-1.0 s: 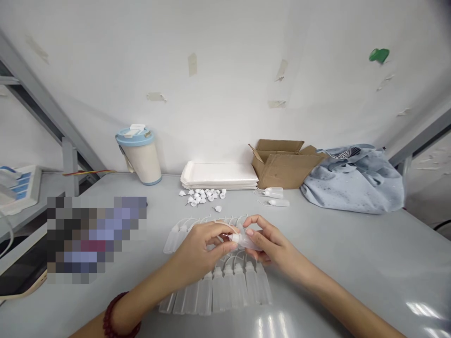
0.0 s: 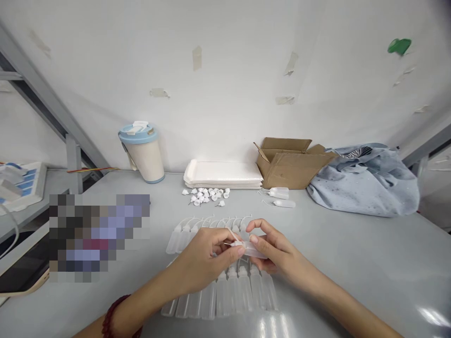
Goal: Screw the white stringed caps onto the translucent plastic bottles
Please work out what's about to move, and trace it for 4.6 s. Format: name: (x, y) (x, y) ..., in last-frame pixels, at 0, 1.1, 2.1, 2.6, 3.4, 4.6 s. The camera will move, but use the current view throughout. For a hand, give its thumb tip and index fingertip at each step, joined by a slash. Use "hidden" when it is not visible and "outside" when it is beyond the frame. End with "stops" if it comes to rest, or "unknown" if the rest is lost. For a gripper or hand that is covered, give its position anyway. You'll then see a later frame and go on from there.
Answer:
translucent plastic bottle: (252, 249) (251, 238) (251, 238) (252, 245) (278, 205) (287, 201)
white cap: (238, 244) (236, 238) (238, 239) (241, 243) (268, 204) (277, 200)
left hand: (244, 248)/(244, 256) (240, 243)/(239, 256) (241, 242)/(239, 254) (241, 244)/(226, 266) (214, 210)/(217, 212) (218, 207)/(217, 209)
right hand: (250, 234)/(248, 236) (252, 236)/(250, 240) (254, 232)/(252, 242) (253, 237)/(246, 248) (279, 204)/(274, 206) (255, 231)/(250, 234)

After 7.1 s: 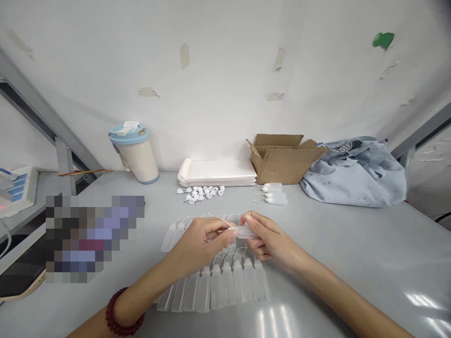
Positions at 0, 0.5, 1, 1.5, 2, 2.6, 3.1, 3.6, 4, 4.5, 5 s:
translucent plastic bottle: (246, 232) (244, 229) (245, 229) (244, 229) (243, 238) (243, 233) (248, 228) (245, 233) (246, 238) (270, 207) (274, 206)
white cap: (233, 230) (230, 228) (231, 228) (231, 230) (233, 239) (233, 234) (237, 229) (235, 231) (235, 237) (260, 206) (265, 204)
left hand: (236, 232)/(240, 240) (234, 231)/(236, 241) (235, 228)/(233, 240) (235, 233)/(236, 241) (237, 242)/(230, 255) (236, 235)/(232, 250) (229, 234)/(234, 231) (238, 237)/(236, 247) (236, 240)/(226, 258) (189, 201)/(194, 198) (188, 204)/(196, 199)
right hand: (246, 214)/(245, 229) (241, 226)/(242, 236) (242, 232)/(238, 229) (245, 229)/(240, 237) (245, 228)/(251, 248) (246, 231)/(239, 234) (251, 224)/(247, 233) (247, 227)/(253, 248) (245, 235)/(245, 251) (268, 206)/(266, 206) (275, 208)/(276, 206)

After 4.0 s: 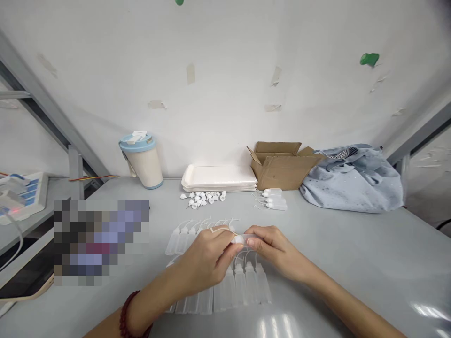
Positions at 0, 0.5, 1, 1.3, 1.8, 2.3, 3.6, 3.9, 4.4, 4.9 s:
translucent plastic bottle: (248, 239) (271, 211) (274, 211) (276, 211) stops
translucent plastic bottle: (264, 285) (264, 285) (264, 285) (264, 285) (264, 285) (263, 280) (251, 242) (252, 242) (252, 248) (248, 236)
white cap: (237, 239) (261, 211) (265, 209) (266, 209) stops
white cap: hidden hidden hidden (195, 207) (199, 210) (217, 215) (236, 236) (239, 235) (236, 240) (234, 234)
left hand: (238, 243)/(229, 261) (193, 205)/(198, 203) (192, 208)/(200, 204) (195, 209)/(200, 206) (199, 212)/(201, 215) (216, 219)/(219, 217) (236, 236)/(242, 244) (238, 235)/(242, 248) (240, 245)/(245, 260) (239, 238)/(242, 243)
right hand: (246, 238)/(247, 254) (269, 211)/(267, 211) (276, 213)/(277, 211) (277, 213)/(277, 211) (276, 214)/(277, 214) (270, 285)/(293, 297) (250, 236)/(252, 255) (251, 233)/(247, 258) (250, 234)/(246, 262) (249, 238)/(249, 250)

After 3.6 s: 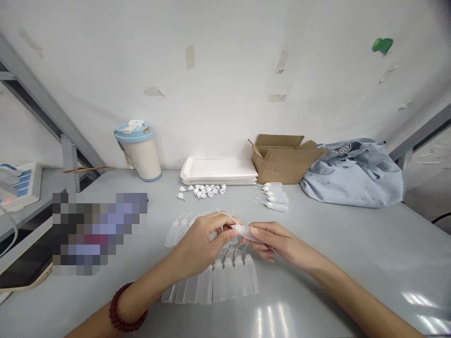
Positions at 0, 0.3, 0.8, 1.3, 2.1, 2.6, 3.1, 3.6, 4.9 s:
translucent plastic bottle: (251, 235) (252, 235) (252, 240) (248, 229) (245, 236) (244, 234) (246, 239) (247, 227) (275, 185)
white cap: (236, 228) (239, 227) (237, 232) (234, 225) (235, 233) (234, 232) (237, 236) (236, 226) (265, 184)
left hand: (236, 228)/(242, 236) (238, 228)/(242, 240) (240, 237)/(245, 252) (239, 231)/(242, 236) (241, 241)/(237, 254) (239, 229)/(232, 250) (242, 237)/(230, 258) (239, 230)/(241, 240) (172, 203)/(185, 205)
right hand: (250, 229)/(252, 248) (252, 226)/(247, 250) (251, 226)/(246, 254) (249, 230)/(249, 243) (246, 232)/(244, 250) (247, 238)/(243, 231) (246, 232)/(252, 257) (250, 230)/(242, 229) (280, 186)/(276, 178)

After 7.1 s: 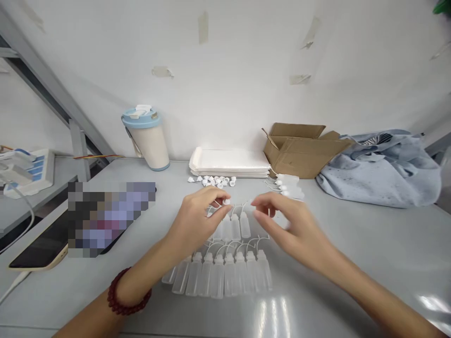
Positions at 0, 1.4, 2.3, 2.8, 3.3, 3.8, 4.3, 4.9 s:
translucent plastic bottle: (245, 224) (254, 221) (260, 221) (259, 222) (263, 223) (262, 226) (258, 227) (266, 231)
white cap: (227, 201) (241, 218) (245, 213) (245, 218) (248, 222) (248, 225) (249, 228) (252, 230)
left hand: (229, 205)/(232, 202) (245, 220)/(242, 219) (245, 219)/(244, 230) (246, 221)/(249, 230) (249, 221)/(246, 244) (248, 224)/(243, 250) (249, 235)/(243, 244) (254, 223)/(247, 251)
right hand: (257, 228)/(254, 223) (261, 225)/(253, 222) (259, 227)/(254, 219) (260, 229)/(254, 219) (265, 227)/(258, 220) (262, 226)/(254, 222) (264, 214)/(257, 229) (269, 235)/(258, 225)

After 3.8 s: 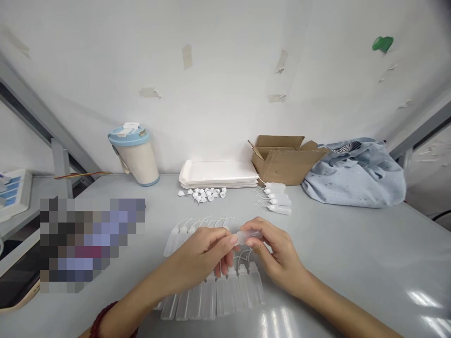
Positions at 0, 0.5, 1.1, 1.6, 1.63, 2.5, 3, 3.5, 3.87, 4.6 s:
translucent plastic bottle: (248, 238) (246, 238) (251, 243) (248, 240) (248, 240) (278, 191) stops
translucent plastic bottle: (256, 285) (256, 285) (256, 285) (256, 285) (256, 285) (256, 285) (256, 285) (262, 275) (264, 228) (247, 252)
white cap: (235, 238) (236, 240) (238, 244) (237, 240) (237, 240) (269, 190) stops
white cap: (181, 192) (181, 192) (181, 192) (181, 192) (181, 192) (183, 193) (179, 208) (215, 215) (225, 225) (234, 236)
left hand: (236, 236)/(232, 263) (238, 248)/(233, 257) (241, 235)/(235, 265) (236, 244)/(229, 258) (236, 245)/(229, 259) (179, 200)/(188, 196) (179, 206)/(182, 205) (217, 218)/(225, 204) (229, 226)/(233, 221) (241, 237)/(243, 234)
right hand: (249, 237)/(241, 234) (251, 224)/(246, 240) (255, 247)/(245, 236) (249, 234)/(249, 248) (249, 234)/(249, 248) (283, 192)/(276, 187) (261, 217)/(262, 225) (259, 271)/(284, 281) (261, 230)/(272, 244) (250, 266)/(253, 273)

